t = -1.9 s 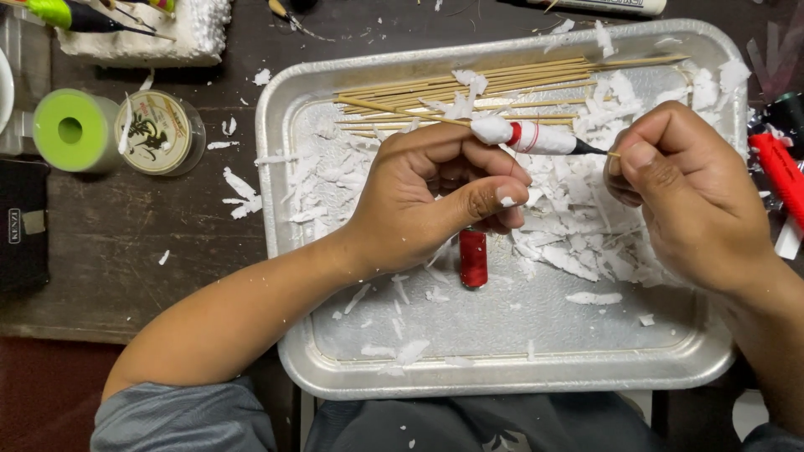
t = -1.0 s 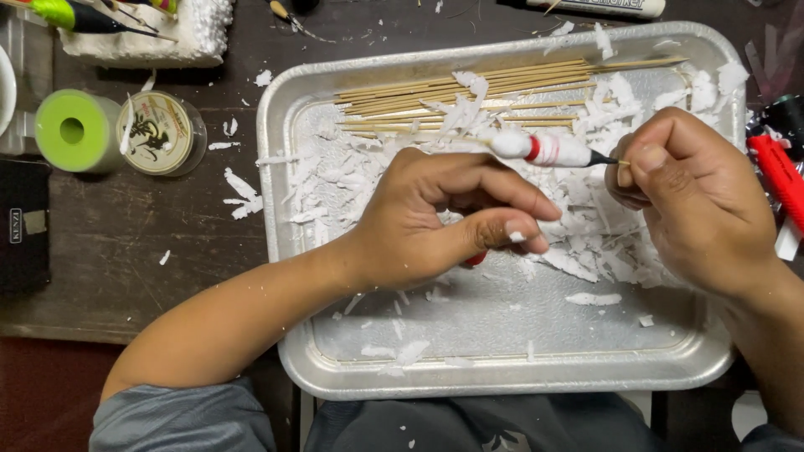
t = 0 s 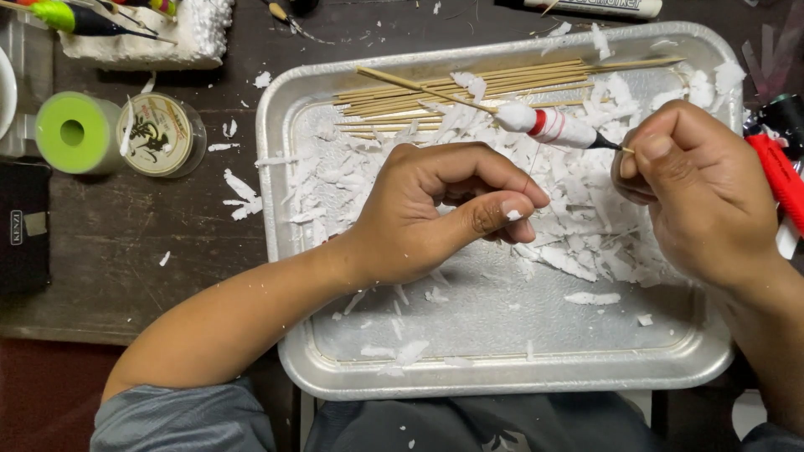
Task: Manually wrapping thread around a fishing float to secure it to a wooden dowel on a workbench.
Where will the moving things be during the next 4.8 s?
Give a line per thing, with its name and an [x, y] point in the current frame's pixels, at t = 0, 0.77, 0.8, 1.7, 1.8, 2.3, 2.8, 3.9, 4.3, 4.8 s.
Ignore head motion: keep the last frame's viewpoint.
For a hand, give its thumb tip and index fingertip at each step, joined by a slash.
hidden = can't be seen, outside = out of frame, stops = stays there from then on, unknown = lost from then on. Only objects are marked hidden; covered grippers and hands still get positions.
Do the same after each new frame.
white foam fishing float on a wooden stick: [549, 126] [555, 116] [555, 116] [543, 130] [543, 130] [533, 138] [507, 128] [533, 104] [532, 100] [536, 98]
left hand: [524, 208]/[535, 203] [517, 194]/[526, 193] [517, 194]/[526, 193] [512, 177]/[511, 172] [510, 174]/[499, 171] [515, 170]/[525, 113] [500, 148]/[504, 114] [511, 169]/[508, 164] stops
right hand: [648, 138]/[632, 165] [655, 124]/[633, 175] [655, 123]/[633, 176] [638, 134]/[630, 199] [637, 133]/[631, 200] [619, 144]/[622, 207] [610, 168]/[609, 155] [610, 134]/[625, 138] [607, 137]/[620, 139] [612, 136]/[617, 140]

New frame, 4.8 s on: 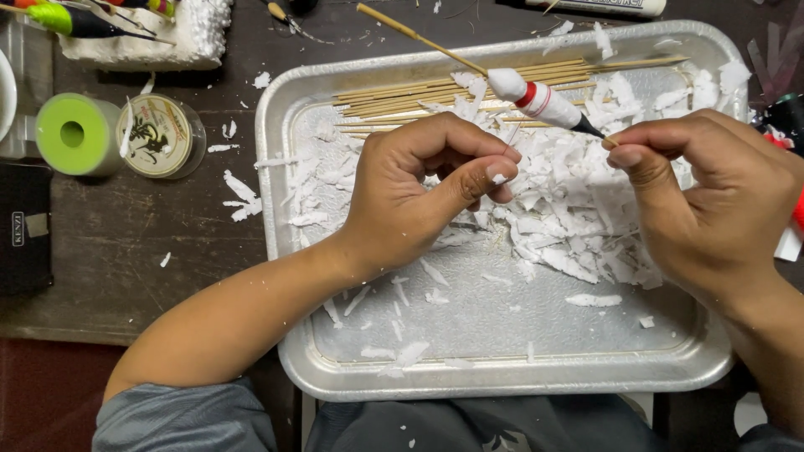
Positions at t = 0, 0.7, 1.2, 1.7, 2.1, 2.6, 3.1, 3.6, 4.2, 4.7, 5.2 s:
white foam fishing float on a wooden stick: [538, 99] [555, 93] [554, 95] [548, 93] [553, 86] [555, 98] [552, 108] [586, 110] [548, 124] stops
red thread spool: hidden hidden hidden hidden [355, 298] [378, 358] [388, 330] [399, 319] [402, 312] stops
left hand: [509, 170]/[506, 168] [505, 166]/[505, 167] [506, 165]/[506, 165] [502, 163]/[501, 166] [510, 176]/[514, 170] [512, 176]/[514, 172] [516, 182]/[519, 178] [516, 180]/[518, 176] [514, 170]/[515, 174] [519, 172]/[526, 168] [491, 153]/[510, 152]
right hand: [614, 138]/[620, 142] [630, 136]/[613, 156] [621, 162]/[607, 155] [631, 143]/[634, 151] [636, 138]/[636, 151] [646, 135]/[633, 166] [648, 132]/[628, 178] [649, 133]/[641, 171] [636, 124]/[616, 186] [641, 130]/[629, 183] [645, 129]/[630, 179]

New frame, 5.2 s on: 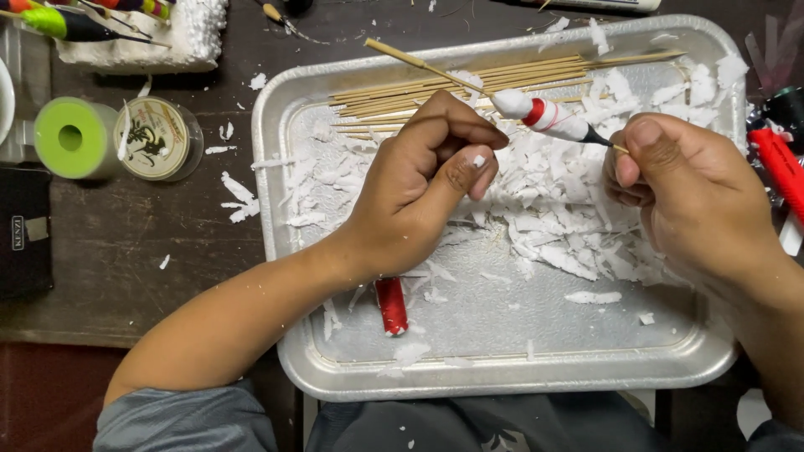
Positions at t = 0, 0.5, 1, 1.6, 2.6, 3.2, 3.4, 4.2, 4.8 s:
white foam fishing float on a wooden stick: [544, 116] [548, 110] [540, 126] [529, 149] [514, 115] [523, 103] [522, 104] [528, 102] [511, 132]
red thread spool: [392, 305] [375, 308] [372, 308] [372, 308] [372, 308] [358, 305] [342, 305] [358, 306] [358, 306]
left hand: [483, 148]/[503, 147] [493, 162]/[513, 161] [494, 157]/[505, 163] [506, 163]/[529, 131] [481, 138]/[473, 138] [485, 145]/[487, 137] [484, 143]/[488, 137] [479, 141]/[478, 137] [489, 155]/[484, 121]
right hand: [640, 123]/[625, 174] [638, 122]/[623, 171] [628, 136]/[620, 193] [611, 150]/[607, 206] [578, 162]/[586, 163] [585, 154]/[590, 158] [589, 154]/[588, 157] [596, 154]/[582, 163] [583, 185]/[566, 198]

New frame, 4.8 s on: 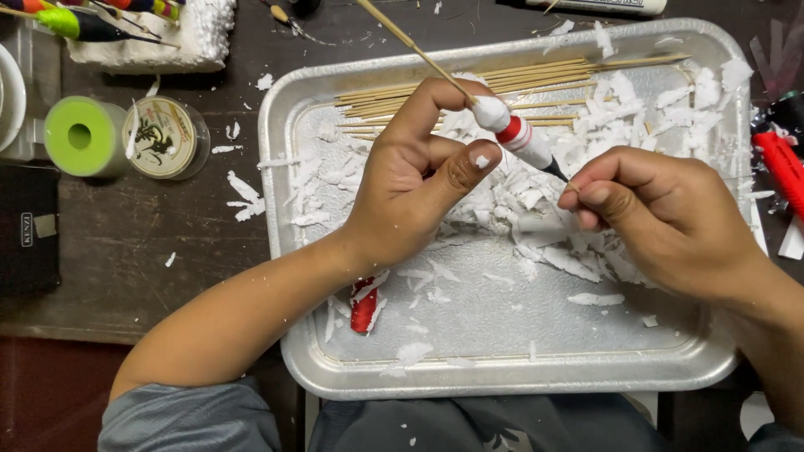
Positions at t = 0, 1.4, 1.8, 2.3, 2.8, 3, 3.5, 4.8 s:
white foam fishing float on a wooden stick: [515, 134] [514, 114] [510, 118] [522, 98] [517, 101] [528, 96] [505, 118] [504, 126]
red thread spool: [363, 306] [363, 306] [363, 306] [335, 300] [342, 297] stops
left hand: [493, 156]/[488, 123] [479, 146]/[470, 204] [485, 150]/[487, 135] [489, 154]/[484, 154] [492, 172]/[490, 167] [494, 166]/[490, 163] [486, 151]/[485, 147] [497, 162]/[483, 98]
right hand: [586, 187]/[569, 200] [590, 170]/[589, 167] [597, 167]/[587, 168] [605, 156]/[591, 167] [603, 150]/[596, 155] [608, 151]/[596, 161] [611, 153]/[591, 185] [608, 154]/[598, 209]

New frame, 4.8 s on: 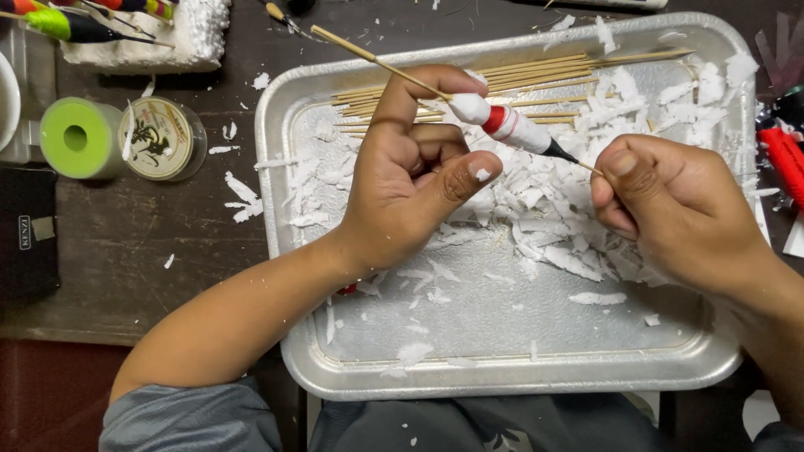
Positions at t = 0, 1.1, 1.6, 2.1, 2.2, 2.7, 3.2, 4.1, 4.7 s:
white foam fishing float on a wooden stick: [504, 124] [504, 116] [513, 108] [499, 109] [497, 107] [518, 98] [525, 96] stops
red thread spool: [347, 289] hidden [322, 231] stops
left hand: [496, 163]/[482, 97] [473, 140]/[467, 121] [480, 148]/[481, 135] [493, 162]/[493, 154] [497, 164]/[496, 156] [500, 172]/[509, 162] [485, 152]/[493, 146] [485, 148]/[493, 142] [484, 140]/[493, 133]
right hand: [610, 152]/[600, 208] [571, 173]/[580, 170] [579, 164]/[587, 161] [569, 171]/[585, 164] [570, 169]/[587, 165] [579, 158]/[594, 161] [584, 155]/[596, 157] [584, 153]/[596, 155] [583, 160]/[590, 159]

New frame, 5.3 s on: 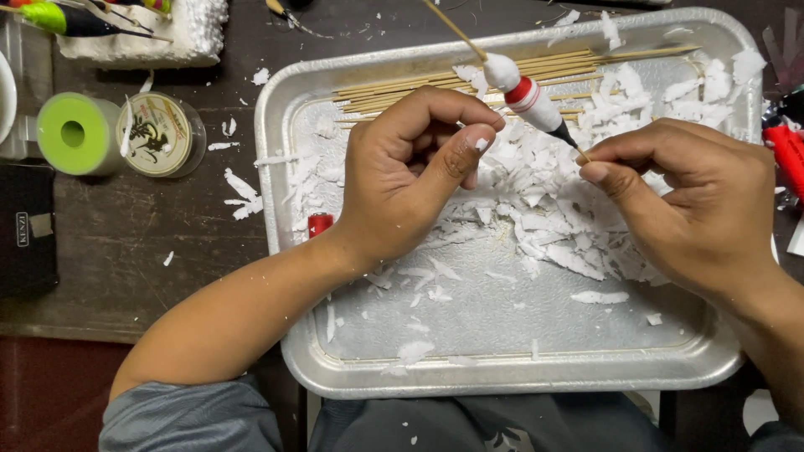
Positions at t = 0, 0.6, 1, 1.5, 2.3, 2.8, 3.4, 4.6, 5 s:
white foam fishing float on a wooden stick: [524, 95] [528, 102] [525, 105] [528, 101] [520, 109] [511, 121] [498, 102] [523, 95] [529, 86]
left hand: [485, 136]/[492, 126] [486, 135]/[492, 126] [483, 136]/[490, 127] [481, 136]/[488, 126] [479, 135]/[486, 126] [486, 134]/[472, 120] [479, 119]/[479, 98] [497, 145]/[500, 139] [493, 143]/[497, 132]
right hand: [587, 161]/[592, 158] [581, 170]/[584, 164] [580, 176]/[578, 169] [583, 176]/[578, 171] [584, 182]/[570, 184] [589, 191]/[569, 199] [579, 182]/[581, 163] [589, 163]/[591, 156] [594, 162]/[589, 155]

